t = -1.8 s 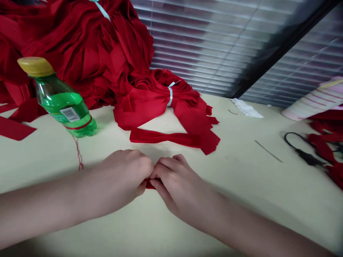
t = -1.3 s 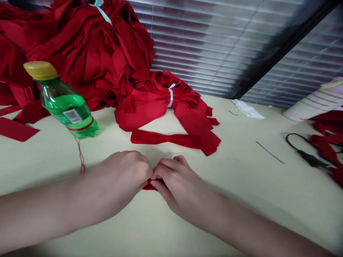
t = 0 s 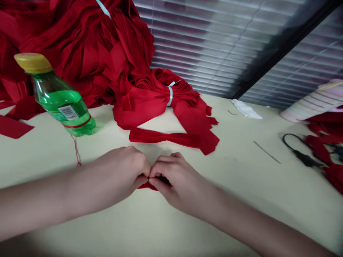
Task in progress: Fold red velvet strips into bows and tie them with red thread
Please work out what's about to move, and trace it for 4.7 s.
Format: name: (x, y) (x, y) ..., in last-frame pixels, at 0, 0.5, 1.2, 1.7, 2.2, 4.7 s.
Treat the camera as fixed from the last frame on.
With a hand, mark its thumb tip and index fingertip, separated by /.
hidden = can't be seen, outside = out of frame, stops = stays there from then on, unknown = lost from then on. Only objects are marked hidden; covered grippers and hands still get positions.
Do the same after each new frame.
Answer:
right hand: (154, 178)/(155, 187) (152, 183)/(153, 189) (159, 186)/(152, 187) (155, 182)/(155, 189) (151, 183)/(154, 190) (154, 182)/(157, 196)

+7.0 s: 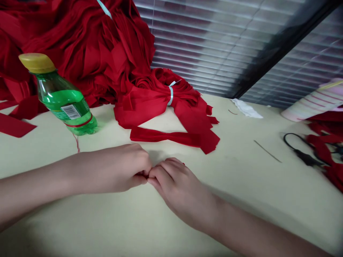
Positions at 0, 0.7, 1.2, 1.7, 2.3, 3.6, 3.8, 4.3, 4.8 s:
red velvet strip folded into a bow: (147, 176) (157, 174) (155, 176) (154, 176) (148, 176) (147, 178) (148, 190) (138, 205) (165, 180)
left hand: (147, 177)/(145, 185) (140, 172)/(141, 182) (139, 172)/(141, 183) (139, 169)/(140, 178) (140, 171)/(143, 174) (163, 175)/(158, 176) (164, 187)/(157, 182) (158, 207)/(152, 197) (153, 181)/(152, 189)
right hand: (156, 179)/(153, 182) (157, 168)/(157, 180) (155, 171)/(152, 178) (156, 171)/(155, 180) (153, 177)/(153, 180) (180, 175)/(173, 176) (179, 180)/(174, 190) (171, 192)/(176, 208) (166, 169)/(167, 180)

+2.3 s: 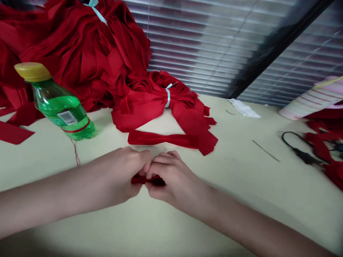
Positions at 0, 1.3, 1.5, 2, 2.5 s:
red velvet strip folded into a bow: (146, 180) (143, 183) (144, 196) (134, 211) (163, 184)
left hand: (138, 175)/(141, 178) (159, 179)/(155, 181) (160, 192)/(154, 187) (154, 212)/(150, 202) (151, 185)/(149, 193)
right hand: (151, 181)/(151, 184) (176, 179)/(169, 181) (175, 184)/(171, 195) (167, 197)/(173, 213) (164, 173)/(164, 184)

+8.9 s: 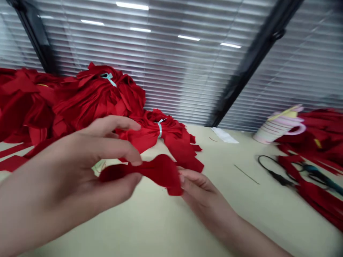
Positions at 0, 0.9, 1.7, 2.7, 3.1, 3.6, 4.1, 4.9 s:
red velvet strip folded into a bow: (150, 171) (158, 186) (160, 185) (161, 187) (163, 183) (164, 187) (165, 190) (170, 222)
right hand: (176, 175)/(171, 183) (161, 197)/(159, 195) (161, 197)/(165, 197) (161, 203)/(164, 205) (161, 199)/(160, 196) (161, 192)/(161, 203) (164, 194)/(165, 204) (169, 206)/(172, 216)

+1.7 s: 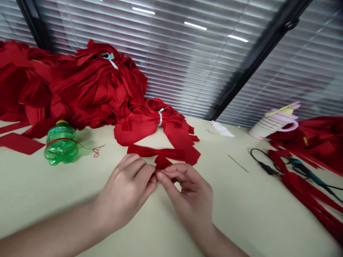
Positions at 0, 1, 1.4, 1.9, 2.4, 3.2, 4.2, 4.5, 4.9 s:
red velvet strip folded into a bow: (160, 164) (162, 165) (163, 162) (164, 166) (165, 168) (168, 196) (157, 173) (156, 173) (163, 174)
left hand: (155, 174)/(153, 179) (154, 176)/(159, 180) (156, 170)/(157, 171) (157, 169)/(161, 169) (163, 170)/(164, 175) (152, 187)/(158, 200) (161, 170)/(159, 171) (162, 169)/(160, 171) unknown
right hand: (160, 174)/(164, 174) (160, 179)/(164, 180) (160, 176)/(160, 174) (161, 170)/(160, 180) (164, 172)/(164, 181) (167, 183)/(170, 191) (164, 176)/(161, 181) (166, 176)/(163, 183) (164, 176)/(165, 183)

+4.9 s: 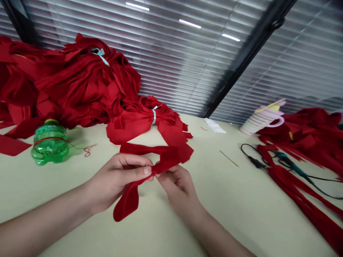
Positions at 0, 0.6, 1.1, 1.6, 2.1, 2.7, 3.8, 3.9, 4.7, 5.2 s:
red velvet strip folded into a bow: (153, 171) (147, 191) (152, 167) (148, 173) (149, 169) (166, 193) (162, 170) (161, 167) (154, 170) (150, 172)
right hand: (155, 172)/(156, 179) (153, 184)/(152, 193) (155, 180)/(149, 184) (160, 172)/(156, 175) (159, 170)/(156, 176) (158, 182)/(161, 187) (156, 175)/(160, 174) (155, 174)/(159, 170) (153, 171)/(156, 174) (148, 173)/(148, 175)

